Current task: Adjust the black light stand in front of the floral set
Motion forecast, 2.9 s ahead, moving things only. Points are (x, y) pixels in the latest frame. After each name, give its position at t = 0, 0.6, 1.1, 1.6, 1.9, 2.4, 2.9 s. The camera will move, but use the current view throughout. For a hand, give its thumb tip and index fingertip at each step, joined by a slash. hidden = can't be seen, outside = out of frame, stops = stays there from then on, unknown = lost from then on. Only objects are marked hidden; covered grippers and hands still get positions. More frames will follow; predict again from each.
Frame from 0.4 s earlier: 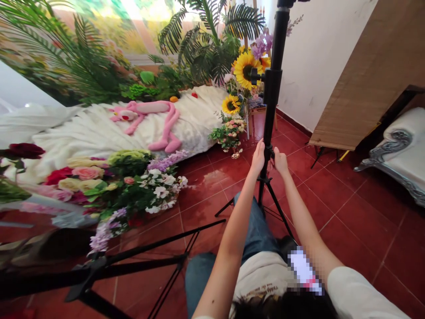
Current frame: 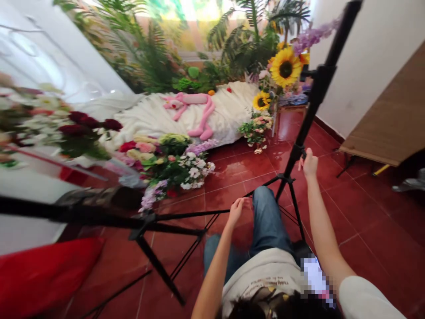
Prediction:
black light stand with studio lamp: (303, 133) (173, 251) stops
black light stand with reflector lamp and cord: (86, 217) (86, 217) (15, 205) (11, 196) (20, 194) (25, 195) (32, 194)
left hand: (246, 198)/(247, 201) (45, 243)/(59, 240) outside/(35, 203) outside/(32, 197) outside/(33, 196) outside/(33, 195) outside/(35, 195)
right hand: (309, 146)/(303, 162) (310, 152)/(299, 166) (200, 168)/(211, 182) (80, 197)/(58, 199) (96, 195)/(78, 195) (73, 200)/(75, 198) (88, 197)/(65, 190)

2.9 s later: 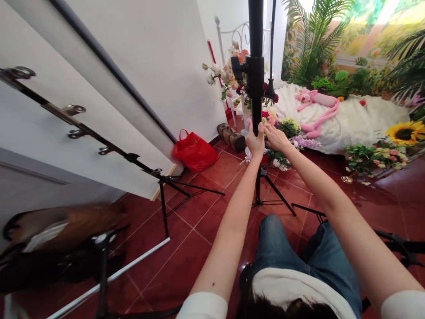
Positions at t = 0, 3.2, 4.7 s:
black light stand with reflector lamp and cord: (256, 124) (257, 135) (256, 137)
right hand: (266, 139)/(261, 129) (247, 136)/(254, 122) (263, 130)/(258, 133)

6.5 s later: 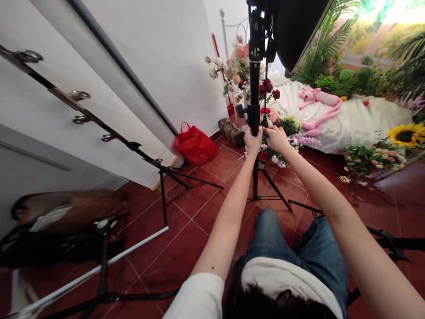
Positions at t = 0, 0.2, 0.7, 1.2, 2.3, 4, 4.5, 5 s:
black light stand with studio lamp: (408, 243) (408, 243) (408, 243) (408, 243) outside outside outside outside
black light stand with reflector lamp and cord: (254, 129) (255, 131) (256, 132) (292, 165) stops
left hand: (260, 127)/(256, 127) (260, 127)/(256, 127) (261, 131)/(255, 132) (344, 182)/(339, 175) outside outside outside outside
right hand: (268, 138)/(263, 132) (268, 136)/(263, 132) (291, 191)/(285, 178) (383, 263)/(377, 253) outside unknown

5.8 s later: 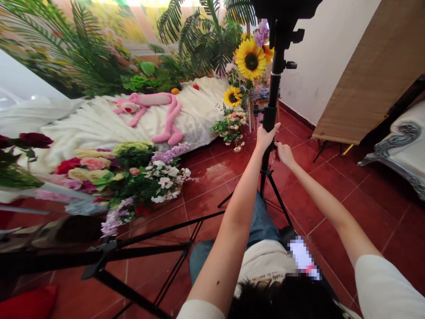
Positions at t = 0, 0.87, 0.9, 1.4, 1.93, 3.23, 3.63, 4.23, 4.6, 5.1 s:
black light stand with studio lamp: (268, 135) (266, 136) (266, 136) (268, 137) (270, 140) (225, 195) stops
black light stand with reflector lamp and cord: (46, 261) (46, 261) (46, 261) (46, 261) (46, 261) outside outside outside outside outside
left hand: (282, 124)/(275, 130) (282, 123)/(275, 130) (282, 123)/(275, 130) (283, 122)/(275, 130) (266, 149)/(266, 144) outside outside outside outside outside
right hand: (274, 139)/(272, 158) (273, 146)/(278, 151) (273, 146)/(278, 150) (270, 141)/(276, 154) (274, 136)/(273, 154) outside/(15, 246) unknown

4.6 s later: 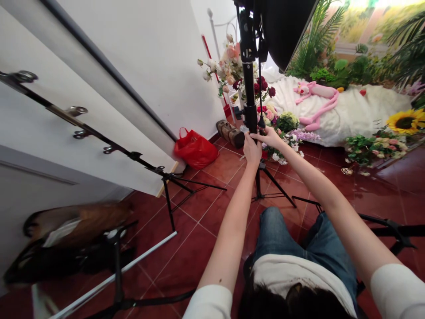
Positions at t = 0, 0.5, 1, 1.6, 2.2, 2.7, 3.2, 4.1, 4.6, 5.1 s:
black light stand with reflector lamp and cord: (253, 131) (252, 124) (252, 124) (252, 125) (252, 123) stops
right hand: (251, 136)/(253, 133) (244, 108)/(246, 108) (245, 87)/(243, 81) (258, 133)/(252, 130) (257, 125)/(255, 127) (257, 126)/(263, 136) (254, 129)/(261, 130) (261, 119)/(259, 132) (253, 120)/(257, 131) (272, 137)/(270, 148)

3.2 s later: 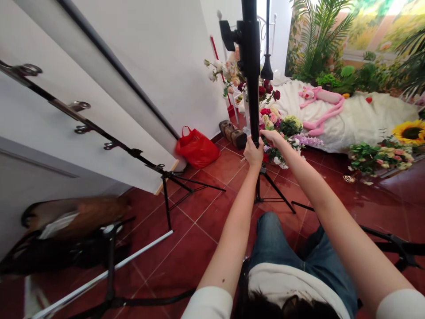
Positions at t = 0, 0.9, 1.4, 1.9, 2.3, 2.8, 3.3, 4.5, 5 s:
black light stand with studio lamp: (410, 249) (410, 249) (410, 249) (410, 249) (410, 249) (410, 249) outside outside outside
black light stand with reflector lamp and cord: (254, 127) (254, 127) (254, 126) (256, 125) (257, 127) (279, 158) stops
left hand: (258, 138)/(252, 136) (259, 138)/(253, 136) (259, 139)/(253, 136) (259, 136)/(252, 133) (262, 137)/(253, 133) (305, 165)/(300, 163) outside outside outside
right hand: (257, 133)/(264, 134) (264, 123)/(261, 136) (256, 123)/(260, 135) (274, 142)/(272, 153) (347, 217)/(342, 219) (403, 265)/(394, 265) outside outside outside

